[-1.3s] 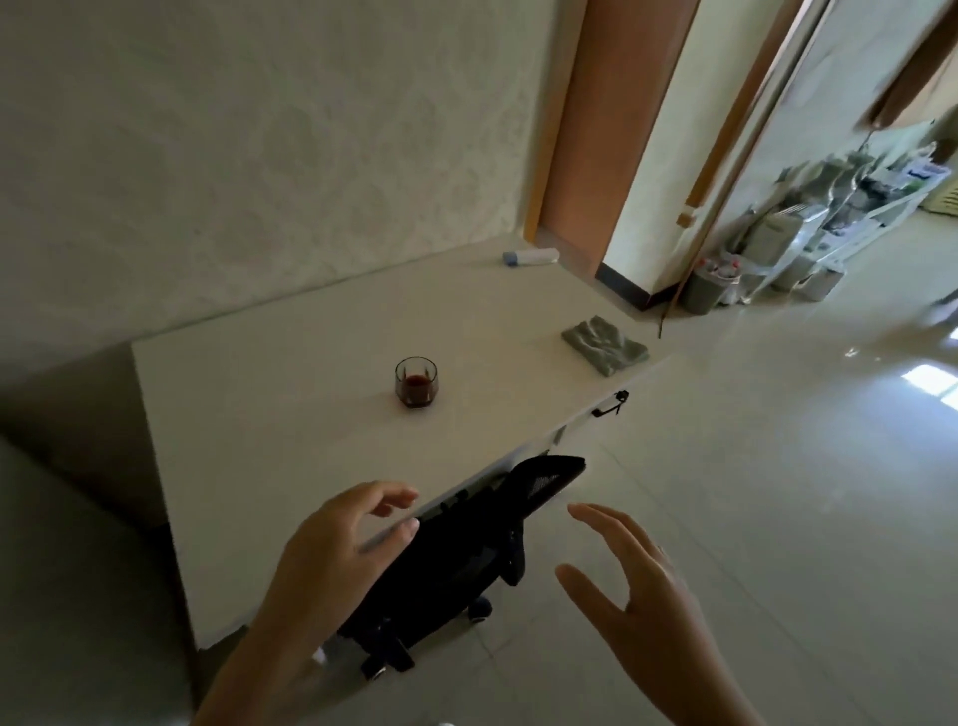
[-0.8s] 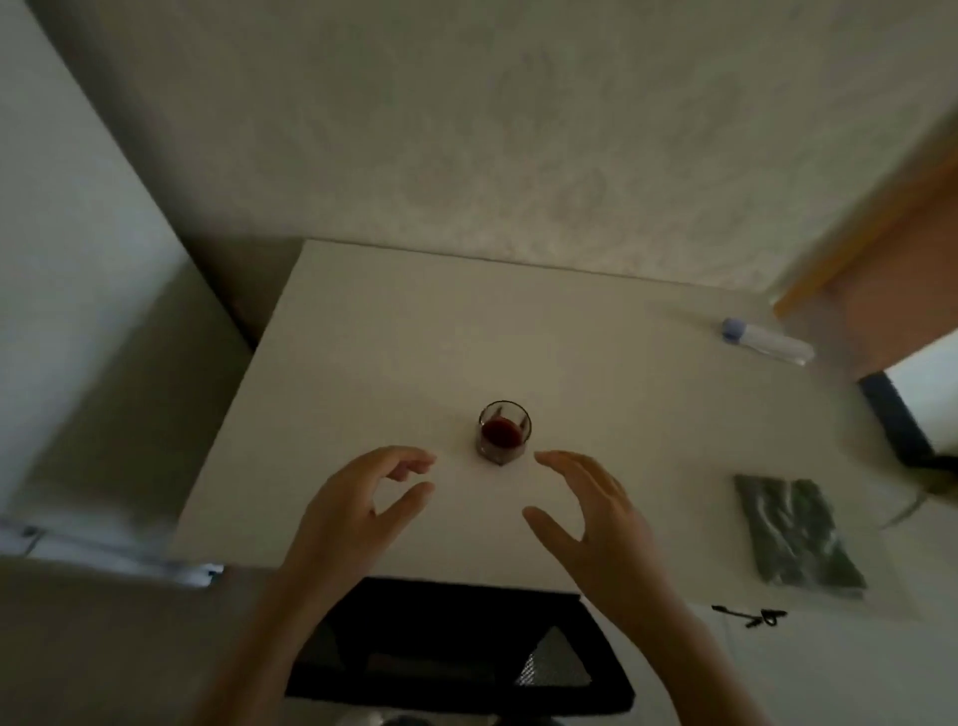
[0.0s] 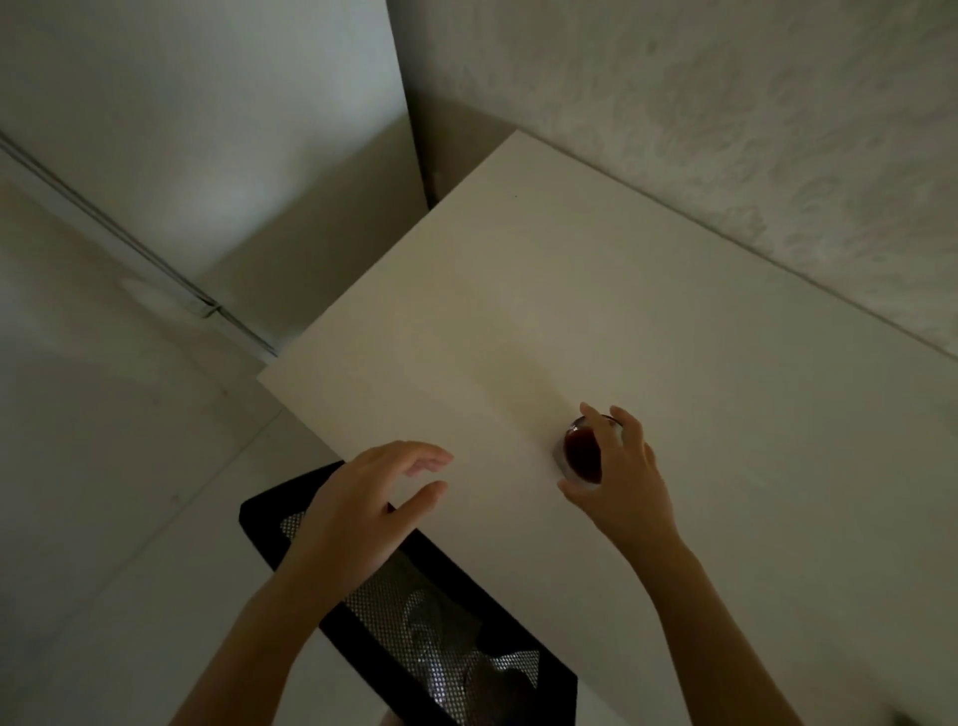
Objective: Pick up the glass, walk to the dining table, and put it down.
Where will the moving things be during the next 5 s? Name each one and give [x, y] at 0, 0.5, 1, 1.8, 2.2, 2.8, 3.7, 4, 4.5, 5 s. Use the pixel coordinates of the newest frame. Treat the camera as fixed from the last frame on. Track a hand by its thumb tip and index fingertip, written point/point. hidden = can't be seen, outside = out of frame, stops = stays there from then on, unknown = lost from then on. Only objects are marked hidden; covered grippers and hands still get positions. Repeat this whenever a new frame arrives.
small glass of dark red drink: [588, 451] [582, 453] [526, 445] outside outside outside outside outside outside outside
left hand: [442, 485]/[454, 458] [422, 509]/[436, 478] [279, 557]/[300, 519] outside outside outside outside outside outside outside
right hand: [562, 480]/[588, 404] [561, 471]/[579, 415] [492, 480]/[515, 391] outside outside outside outside outside outside outside

